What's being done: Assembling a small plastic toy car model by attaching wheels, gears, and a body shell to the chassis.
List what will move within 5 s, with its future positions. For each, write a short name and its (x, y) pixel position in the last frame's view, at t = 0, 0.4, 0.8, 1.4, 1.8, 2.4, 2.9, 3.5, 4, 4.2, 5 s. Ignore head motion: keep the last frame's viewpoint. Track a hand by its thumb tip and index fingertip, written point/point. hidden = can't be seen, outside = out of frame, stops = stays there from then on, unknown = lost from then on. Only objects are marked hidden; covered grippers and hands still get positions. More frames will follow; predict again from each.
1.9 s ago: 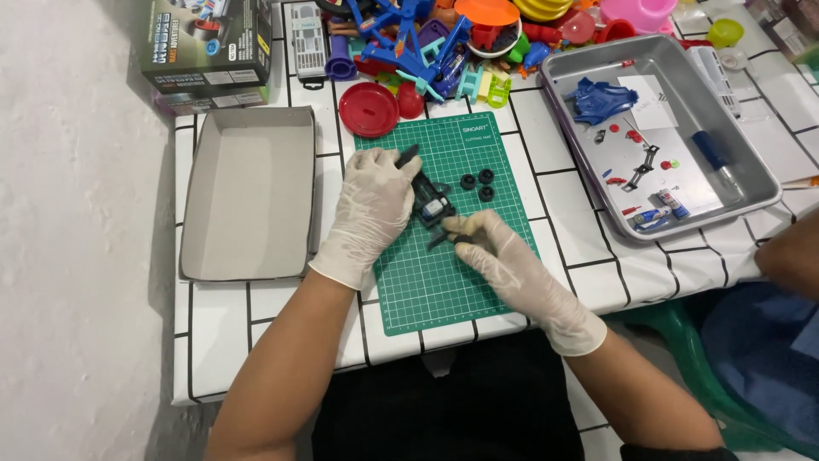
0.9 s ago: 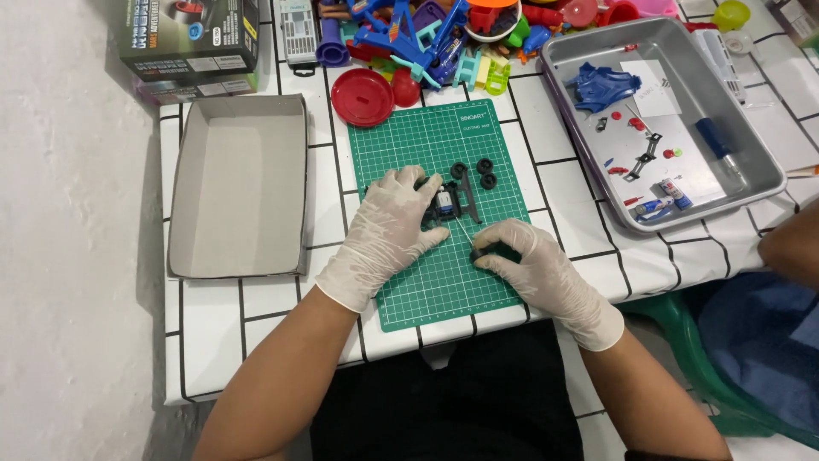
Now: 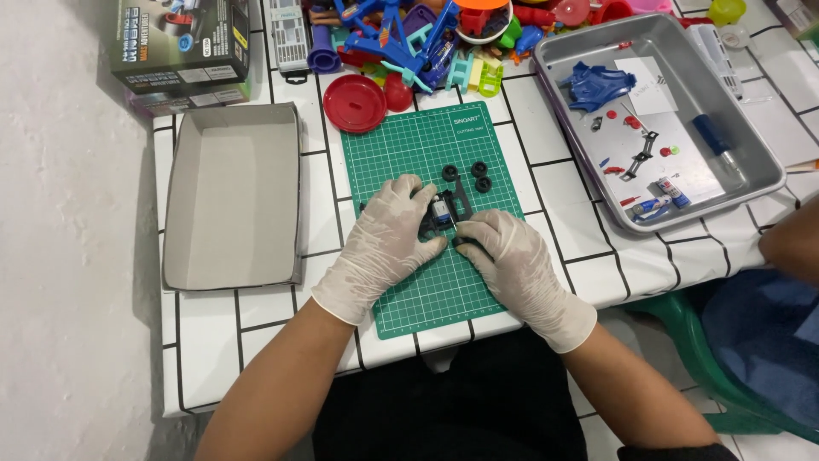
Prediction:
black toy car chassis: (431, 215) (436, 214) (437, 210) (448, 224) (448, 224) (437, 219) (444, 214) (446, 213) (445, 215) (443, 215) (434, 209)
black wheel with axle: (459, 241) (459, 239) (460, 242) (460, 242) (460, 242) (459, 241) (461, 242) (464, 241) (464, 240) (465, 240) (483, 212)
small green gear: (674, 150) (674, 150) (674, 150) (672, 141) (463, 195) (447, 193) (448, 193) (452, 192) (451, 193) (452, 194) (441, 172)
left hand: (441, 241)/(432, 190) (443, 244)/(432, 187) (442, 210)/(429, 162) (450, 176)/(452, 160) (463, 190)/(468, 186) (445, 190)/(439, 194) (445, 191)/(439, 198) (447, 194)/(446, 196) (448, 194)/(450, 190) (447, 190)/(451, 189) (445, 172)/(444, 162)
right hand: (460, 244)/(458, 230) (461, 248)/(463, 226) (706, 152)/(684, 140) (671, 145)/(676, 143) (459, 203)/(464, 185) (458, 251)/(457, 231) (464, 245)/(460, 232) (465, 243)/(464, 229) (464, 243)/(465, 227) (465, 244)/(467, 229) (479, 221)/(476, 195)

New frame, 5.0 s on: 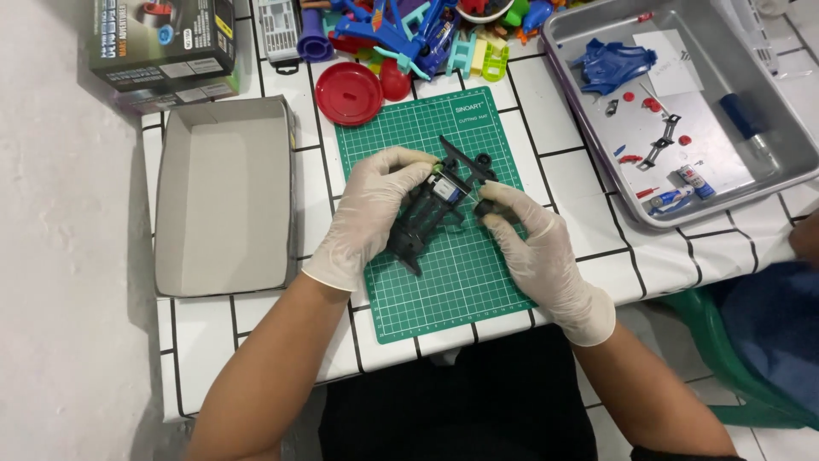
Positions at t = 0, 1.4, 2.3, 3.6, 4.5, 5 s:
black toy car chassis: (429, 209) (442, 207) (460, 217) (436, 159) (403, 138) (407, 139)
black wheel with axle: (484, 209) (492, 170) (495, 177) hidden hidden hidden
small black wheel: (486, 178) (486, 178) (486, 178) (486, 178) (447, 181) (451, 178)
small green gear: (438, 168) (439, 170) (453, 183) hidden (424, 177) (429, 179)
left hand: (442, 167)/(441, 156) (438, 172)/(429, 150) (459, 188)/(447, 166) (403, 160)/(426, 129) (409, 151)/(394, 107) (415, 153)/(400, 107)
right hand: (479, 218)/(476, 191) (487, 179)/(494, 153) (488, 178)/(495, 162) (501, 97)/(503, 65) (440, 196)/(444, 157) (448, 192)/(454, 164)

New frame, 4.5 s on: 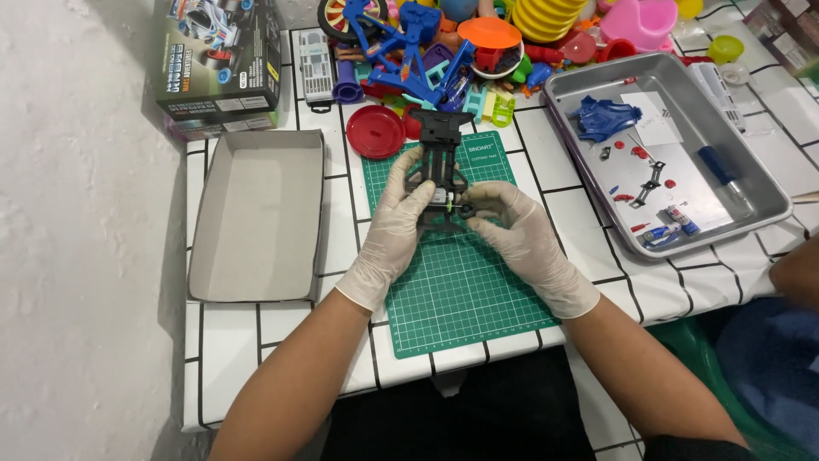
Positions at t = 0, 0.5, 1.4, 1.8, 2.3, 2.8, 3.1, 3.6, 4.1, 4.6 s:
black toy car chassis: (439, 169) (444, 171) (470, 164) (459, 170) (465, 171) (456, 204) (458, 204) (457, 214) (439, 237) (449, 252)
black wheel with axle: hidden hidden hidden hidden hidden hidden hidden (426, 246) (419, 270) (420, 271)
small black wheel: (467, 210) (471, 207) (475, 207) (473, 205) (479, 202) (470, 226) (474, 229) (469, 248) (463, 260) (466, 264)
small green gear: (449, 205) (454, 207) (468, 208) (465, 207) (469, 207) (461, 228) (465, 229) (459, 248) (453, 262) (456, 264)
thin metal axle rod: (638, 142) (638, 142) (638, 142) (638, 142) (638, 142) (638, 142) (638, 142) (638, 142) (638, 146) (578, 162)
blue car body shell: (605, 118) (605, 118) (605, 118) (605, 118) (605, 118) (605, 118) (586, 121) (596, 114) stops
left hand: (438, 181)/(426, 144) (444, 183)/(431, 144) (458, 192)/(447, 152) (448, 187)/(435, 149) (449, 186)/(444, 161) (438, 191)/(439, 170) (432, 187)/(444, 179) (432, 187)/(426, 205) (424, 203)/(395, 223) (460, 208)/(459, 187)
right hand: (461, 223)/(465, 189) (469, 220)/(475, 195) (476, 213)/(478, 200) (471, 212)/(476, 188) (478, 208)/(483, 182) (598, 150)/(578, 119) (590, 140)/(574, 95) (663, 140)/(661, 156) (646, 152)/(645, 161) (571, 140)/(567, 103)

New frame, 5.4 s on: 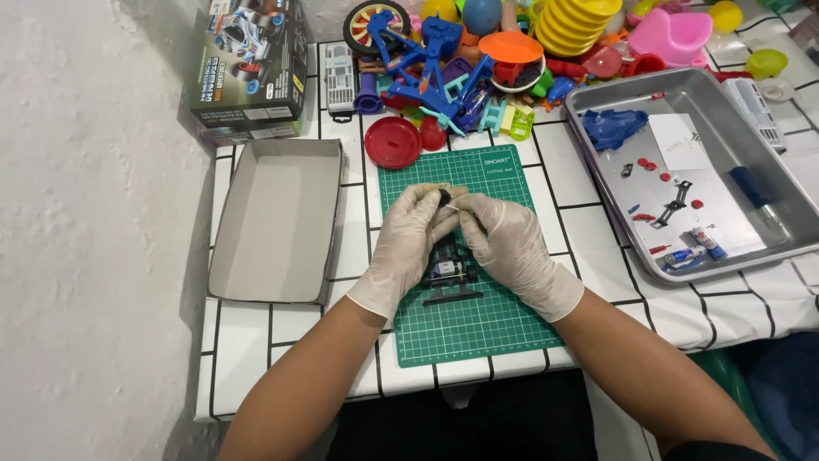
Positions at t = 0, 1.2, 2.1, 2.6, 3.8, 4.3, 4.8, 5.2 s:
black toy car chassis: (445, 256) (445, 256) (452, 247) (458, 240) (478, 242) (498, 240) (451, 229) (429, 187)
black wheel with axle: (426, 279) (426, 279) hidden hidden hidden hidden hidden (451, 144)
small black wheel: (471, 273) (471, 273) (476, 270) (461, 271) (485, 276) (458, 232) (430, 185) (407, 147)
small black wheel: (443, 197) (448, 188) (506, 198) (520, 226) (518, 221) hidden hidden hidden
small green gear: (459, 273) (459, 273) (465, 271) (453, 269) (475, 274) (454, 232) (432, 188) (413, 152)
thin metal axle rod: (454, 207) hidden hidden (501, 223) hidden hidden hidden hidden
left hand: (439, 188)/(446, 180) (458, 190)/(440, 167) (445, 229)/(415, 174) (436, 217)/(428, 161) (485, 220)/(478, 199) (494, 242)/(484, 200) (435, 191)/(463, 175) (416, 206)/(410, 162)
right hand: (463, 212)/(457, 206) (465, 206)/(469, 173) (491, 208)/(500, 182) (507, 234)/(519, 209) (517, 225)/(523, 209) (501, 228)/(517, 188) (473, 194)/(450, 173) (486, 226)/(490, 201)

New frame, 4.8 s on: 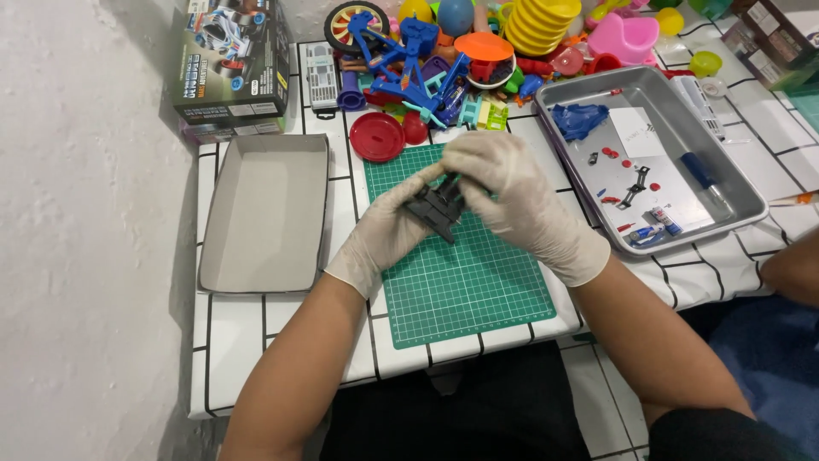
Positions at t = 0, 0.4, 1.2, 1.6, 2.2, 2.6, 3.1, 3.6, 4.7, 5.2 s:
black toy car chassis: (440, 205) (418, 170) (425, 171) (424, 171) (428, 171) (427, 172) (428, 173) (432, 172) (438, 189) (451, 201)
black wheel with axle: hidden (437, 130) (444, 138) (444, 139) (446, 140) (447, 138) (445, 137) (447, 133) (423, 154) (448, 163)
small black wheel: (414, 173) (390, 137) (398, 144) (397, 143) (399, 146) (400, 146) (399, 146) (402, 145) (400, 187) (414, 191)
small black wheel: hidden hidden hidden hidden hidden hidden hidden (416, 208) (452, 221) (455, 236)
small black wheel: hidden (474, 198) (453, 202) (454, 200) (455, 201) (454, 203) (456, 200) (462, 195) (473, 185) (488, 206)
small green gear: (418, 172) (400, 138) (408, 145) (405, 143) (409, 146) (410, 146) (408, 147) (412, 144) (408, 183) (422, 186)
left hand: (420, 175)/(445, 161) (403, 191)/(395, 151) (432, 189)/(400, 139) (428, 186)/(394, 125) (431, 183)/(398, 126) (432, 181)/(399, 125) (429, 184)/(399, 133) (427, 174)/(414, 138) (395, 166)/(407, 154) (412, 173)/(436, 161)
right hand: (456, 176)/(436, 156) (467, 212)/(470, 189) (453, 213)/(445, 184) (454, 206)/(445, 187) (455, 205)/(452, 189) (452, 206)/(451, 186) (453, 202)/(452, 186) (459, 203)/(459, 177) (630, 189)/(622, 178) (644, 197)/(637, 202)

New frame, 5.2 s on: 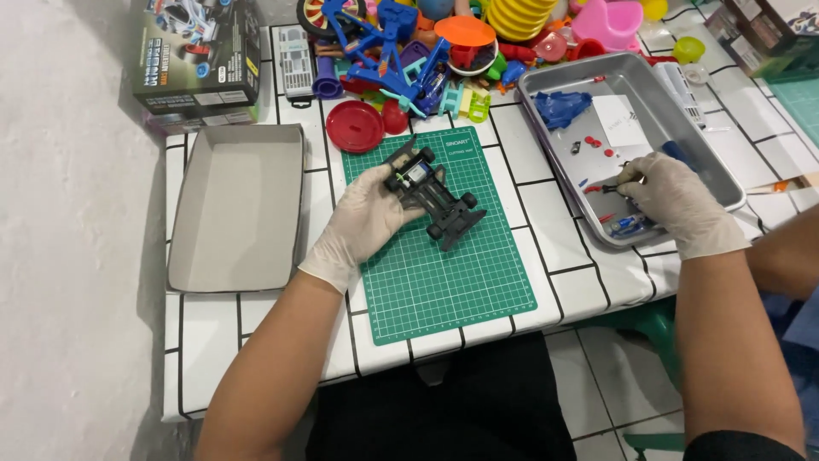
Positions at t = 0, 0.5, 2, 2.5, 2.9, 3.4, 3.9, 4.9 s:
black toy car chassis: (431, 195) (425, 190) (448, 194) (443, 205) (446, 199) (442, 205) (427, 206) (413, 203)
black wheel with axle: (427, 155) (395, 167) hidden hidden hidden hidden hidden hidden
small black wheel: (393, 184) (398, 211) (461, 229) (464, 238) (469, 231) (462, 230) (455, 229) (442, 227)
small black wheel: (435, 230) (454, 211) hidden (473, 173) (475, 170) (465, 173) (446, 169) (433, 168)
small black wheel: (468, 200) (449, 169) (445, 152) (427, 170) (422, 169) (416, 178) (400, 176) (387, 173)
small green gear: (401, 179) (400, 202) (452, 227) (455, 235) (458, 229) hidden hidden hidden
flat black chassis brace: (617, 187) (530, 204) (456, 187) (448, 195) (448, 198) (445, 204) (433, 200) (419, 197)
left hand: (390, 166)/(415, 153) (373, 159)/(396, 148) (432, 212)/(444, 164) (444, 196)/(445, 174) (444, 191)/(443, 172) (446, 193)/(445, 171) (440, 188)/(435, 170) (408, 183)/(405, 162)
right hand: (626, 188)/(619, 193) (532, 213)/(540, 197) (454, 194)/(461, 176) (452, 204)/(454, 187) (449, 203)/(461, 184) (440, 216)/(451, 190) (483, 204)/(483, 196) (548, 131)/(537, 114)

